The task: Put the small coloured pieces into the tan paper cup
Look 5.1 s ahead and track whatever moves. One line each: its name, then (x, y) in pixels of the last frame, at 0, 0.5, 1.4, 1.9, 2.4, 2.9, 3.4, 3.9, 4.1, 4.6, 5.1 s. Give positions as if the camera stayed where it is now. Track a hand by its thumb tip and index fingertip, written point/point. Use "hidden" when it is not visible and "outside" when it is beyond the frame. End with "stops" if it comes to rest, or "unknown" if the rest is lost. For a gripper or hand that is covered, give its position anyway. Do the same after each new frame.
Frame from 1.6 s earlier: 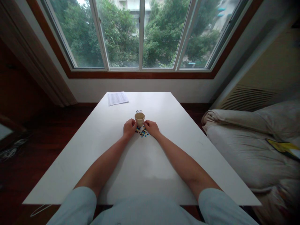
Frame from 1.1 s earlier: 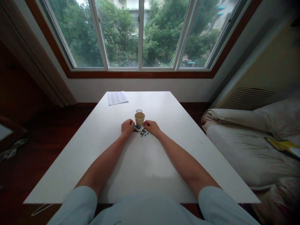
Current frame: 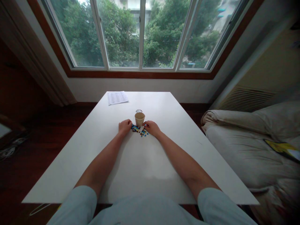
left hand: (131, 123)/(132, 124) (131, 123)/(131, 124) (131, 123)/(131, 124) (132, 123)/(131, 124) (129, 121)/(128, 122) (137, 128)/(139, 128) (138, 129)/(138, 128) (137, 128)/(138, 128) (137, 128)/(137, 129) (139, 129)/(139, 128) (140, 129)/(139, 129)

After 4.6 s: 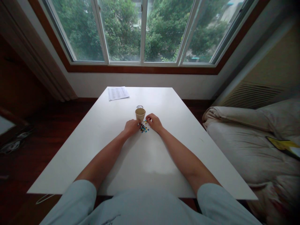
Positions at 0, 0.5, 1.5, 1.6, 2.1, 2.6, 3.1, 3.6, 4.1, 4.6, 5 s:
small coloured piece: (140, 124) (140, 124) (138, 116) (138, 116) (137, 116) hidden hidden hidden hidden hidden hidden
left hand: (141, 125)/(140, 124) (141, 125)/(140, 125) (139, 117)/(139, 117) (138, 117)/(138, 117) (138, 118)/(138, 117) (139, 119)/(139, 119) (139, 121)/(138, 122) (136, 119)/(135, 121) stops
right hand: (148, 120)/(147, 119) (148, 118)/(147, 118) (152, 115)/(149, 115) (152, 115)/(149, 114) (144, 118)/(143, 111) (145, 120)/(143, 120) (141, 126)/(140, 128) stops

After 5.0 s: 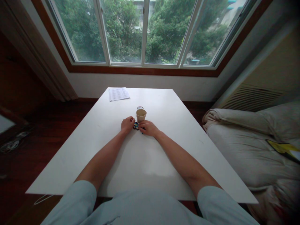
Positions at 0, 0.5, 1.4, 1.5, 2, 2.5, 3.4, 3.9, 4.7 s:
small coloured piece: (139, 126) (139, 126) (143, 114) (142, 113) hidden hidden hidden hidden hidden
left hand: (134, 119)/(134, 121) (134, 119)/(134, 121) (135, 120)/(134, 121) (135, 120)/(134, 121) (134, 122)/(133, 123) (135, 128)/(134, 127) stops
right hand: (140, 129)/(138, 129) (139, 129)/(138, 130) (145, 116)/(143, 114) (145, 115)/(143, 112) (156, 115)/(153, 114) (153, 116)/(151, 116) stops

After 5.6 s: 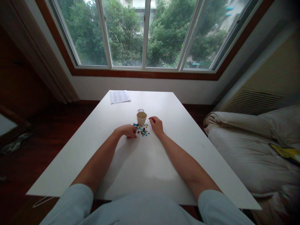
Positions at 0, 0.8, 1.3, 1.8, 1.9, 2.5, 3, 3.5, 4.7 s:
small coloured piece: hidden hidden (140, 132) (141, 125) (142, 122) (140, 117) hidden hidden hidden
left hand: (135, 138)/(134, 136) (135, 137)/(136, 136) (136, 135)/(137, 137) (139, 125)/(141, 127) (139, 124)/(141, 126) (139, 119)/(140, 117) (139, 119)/(140, 114) (139, 127)/(139, 127) (138, 130)/(138, 129)

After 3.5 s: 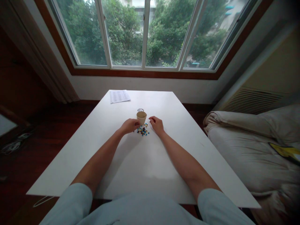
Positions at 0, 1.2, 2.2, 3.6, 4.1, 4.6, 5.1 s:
left hand: (139, 126)/(138, 127) (138, 130)/(138, 129) (137, 130)/(138, 130) (138, 116)/(138, 117) (132, 120)/(133, 120) stops
right hand: (152, 120)/(149, 119) (152, 120)/(149, 120) (151, 120)/(148, 120) (151, 120)/(149, 120) (146, 130)/(148, 130) (148, 134)/(148, 133) (147, 134)/(146, 132)

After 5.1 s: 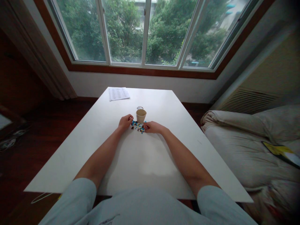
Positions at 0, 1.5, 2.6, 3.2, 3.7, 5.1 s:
left hand: (132, 119)/(133, 120) (133, 120)/(134, 121) (132, 121)/(131, 121) (133, 123)/(133, 122) stops
right hand: (147, 132)/(146, 130) (148, 125)/(146, 125) (147, 126)/(143, 125) stops

